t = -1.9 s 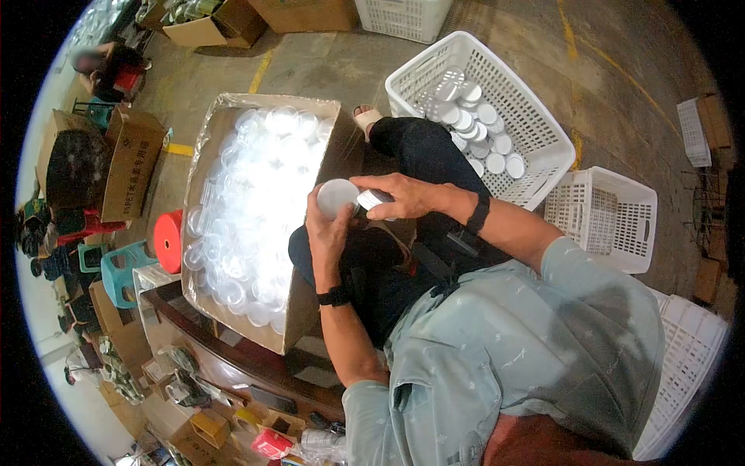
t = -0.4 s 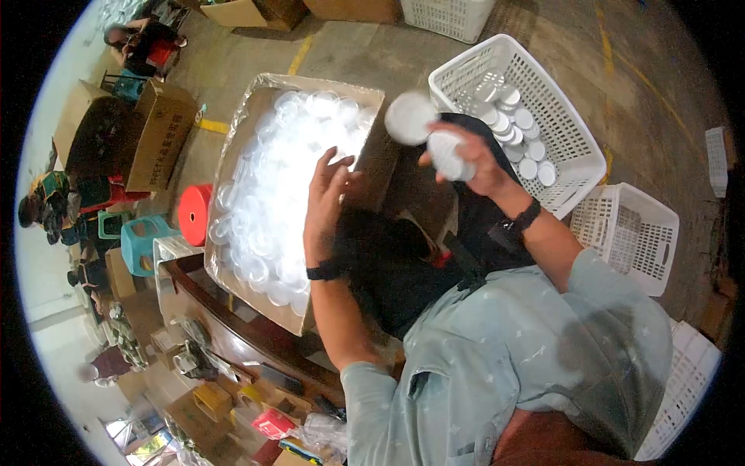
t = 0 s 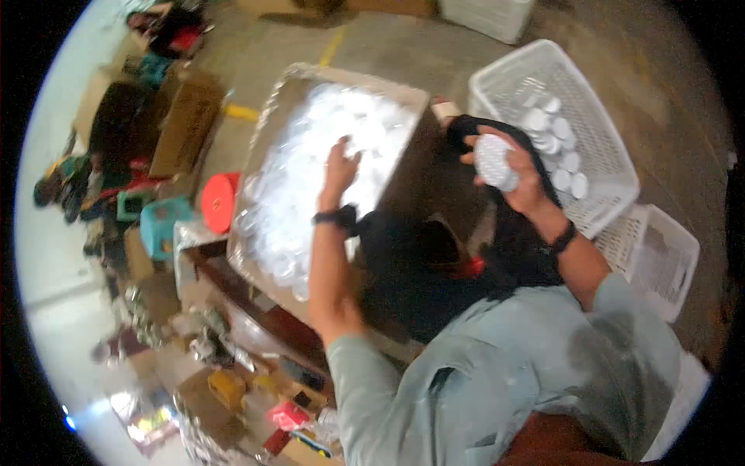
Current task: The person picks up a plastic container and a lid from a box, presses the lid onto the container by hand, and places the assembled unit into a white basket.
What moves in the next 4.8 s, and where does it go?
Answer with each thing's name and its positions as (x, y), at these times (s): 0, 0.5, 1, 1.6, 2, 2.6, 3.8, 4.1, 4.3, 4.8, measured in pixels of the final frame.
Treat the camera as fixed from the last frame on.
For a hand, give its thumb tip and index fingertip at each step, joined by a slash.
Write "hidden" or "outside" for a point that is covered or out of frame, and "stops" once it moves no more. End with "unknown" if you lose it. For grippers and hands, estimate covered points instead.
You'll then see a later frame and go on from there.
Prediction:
stack of white round seal liners: (496, 162) (479, 166) (475, 178) (472, 193) (470, 193) (469, 188) (453, 199) (454, 199) (453, 201) (453, 212)
clear plastic lid: hidden hidden (383, 159) (445, 192) (442, 190) (444, 189) (426, 192) (427, 191) (425, 194) (419, 205)
left hand: (361, 151)/(346, 132) (378, 139)/(365, 114) (393, 158)/(377, 130) (459, 196)/(442, 165) (467, 197)/(441, 162) (441, 192)/(429, 164) (446, 201)/(418, 168) (448, 199)/(417, 167) (447, 201)/(416, 170) (425, 189)/(417, 184)
right hand: (512, 150)/(481, 126) (484, 158)/(459, 134) (473, 163)/(451, 154) (464, 169)/(448, 174) (460, 176)/(445, 174) (462, 182)/(449, 161) (452, 212)/(442, 174) (453, 212)/(441, 176) (452, 217)/(440, 179) (455, 230)/(437, 193)

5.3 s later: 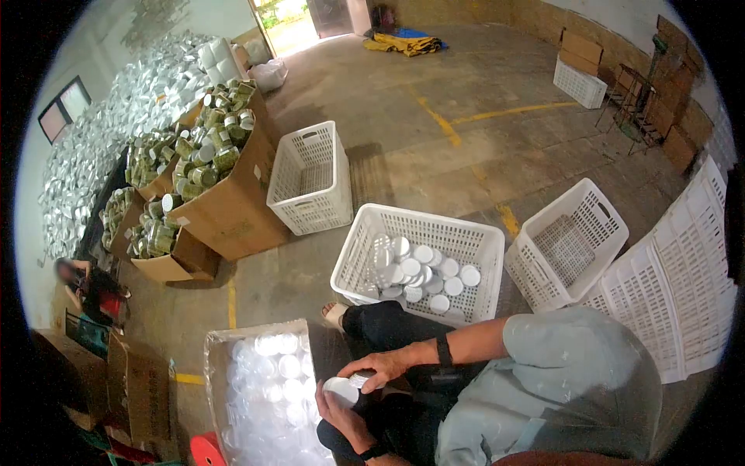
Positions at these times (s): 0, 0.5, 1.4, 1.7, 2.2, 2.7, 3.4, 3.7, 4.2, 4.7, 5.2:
stack of white round seal liners: (362, 380) (372, 360) (358, 359) (354, 360) (353, 357) (356, 359) (354, 360) (360, 365) stops
clear plastic lid: (340, 393) (335, 365) hidden hidden hidden hidden hidden hidden hidden hidden hidden
clear plastic lid: hidden hidden hidden hidden hidden hidden (305, 371) (336, 369) (337, 376) stops
left hand: (325, 391)/(322, 379) (317, 387)/(314, 373) (294, 394)/(285, 389) (310, 364)/(297, 350) (311, 357)/(296, 350) (315, 357)/(303, 349) (301, 368)/(301, 360) (335, 370)/(324, 362) (341, 379)/(327, 366) (361, 373)/(332, 366) (340, 383)/(326, 373)
right hand: (365, 389)/(342, 376) (366, 363)/(346, 356) (343, 356)/(336, 350) (340, 358)/(333, 353) (337, 352)/(332, 351) (339, 354)/(336, 353) (337, 346)/(333, 359) (341, 354)/(342, 369) (341, 359)/(345, 371) stops

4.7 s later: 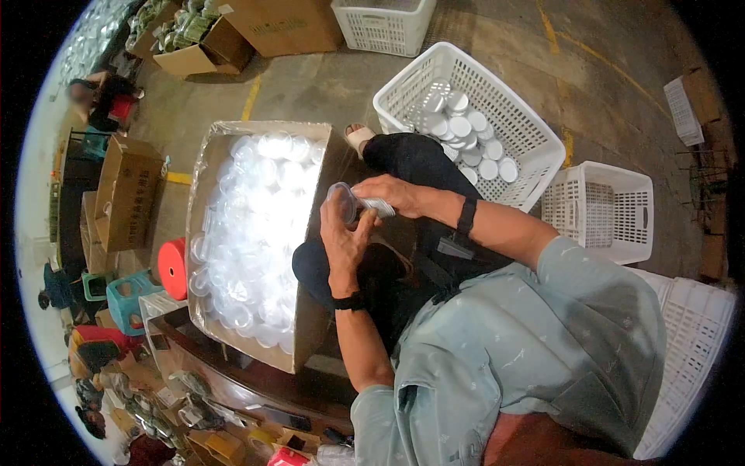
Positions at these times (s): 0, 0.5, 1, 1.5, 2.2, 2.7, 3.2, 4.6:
stack of white round seal liners: (376, 206) (377, 205) (378, 202) (381, 190) (366, 200) (364, 202) (366, 208) (370, 210)
white round seal liner: hidden (349, 207) (338, 209) (341, 203) (341, 206) (338, 206) (336, 216) (340, 217)
left hand: (374, 208)/(344, 187) (343, 211)/(333, 193) (323, 215)/(319, 197) (329, 214)/(327, 198) (333, 212)/(323, 198) (328, 207)/(316, 194) (343, 205)/(330, 198) (356, 216)/(316, 198)
right hand: (356, 188)/(354, 199) (357, 187)/(351, 195) (367, 187)/(352, 198) (375, 164)/(353, 184) (363, 214)/(347, 181) (361, 216)/(345, 180) (363, 214)/(344, 193) (366, 213)/(349, 198)

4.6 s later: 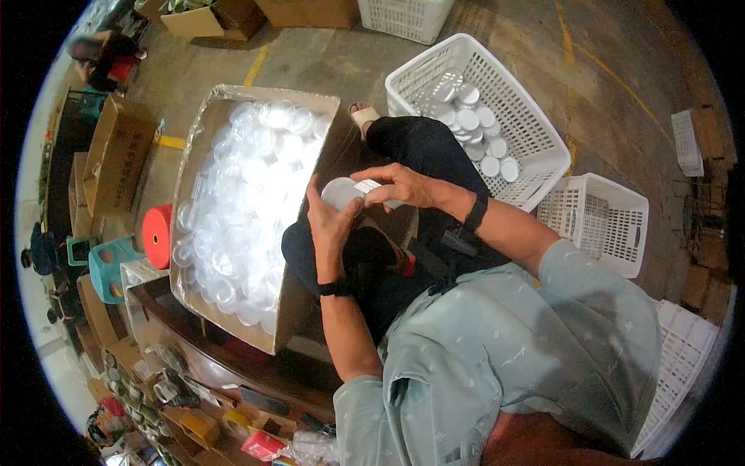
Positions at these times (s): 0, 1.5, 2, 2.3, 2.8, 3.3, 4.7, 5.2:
stack of white round seal liners: (375, 191) (383, 187) (427, 139) (393, 152) (383, 162) (385, 170) (391, 181) (385, 179)
clear plastic lid: hidden hidden hidden hidden hidden (358, 163) (353, 182) (335, 184)
white round seal liner: hidden hidden hidden hidden hidden hidden (367, 178) (348, 180)
left hand: (358, 197)/(317, 173) (337, 179)/(327, 165) (282, 179)/(277, 172) (309, 168)/(302, 146) (321, 159)/(307, 134) (369, 175)/(356, 152) (361, 185)/(347, 162) (335, 190)/(312, 170)
right hand: (372, 194)/(353, 177) (375, 191)/(358, 169) (441, 112)/(404, 108) (393, 135)/(371, 127) (374, 155)/(360, 141) (377, 148)/(360, 158) (373, 160)/(360, 163) (371, 170)/(360, 163)

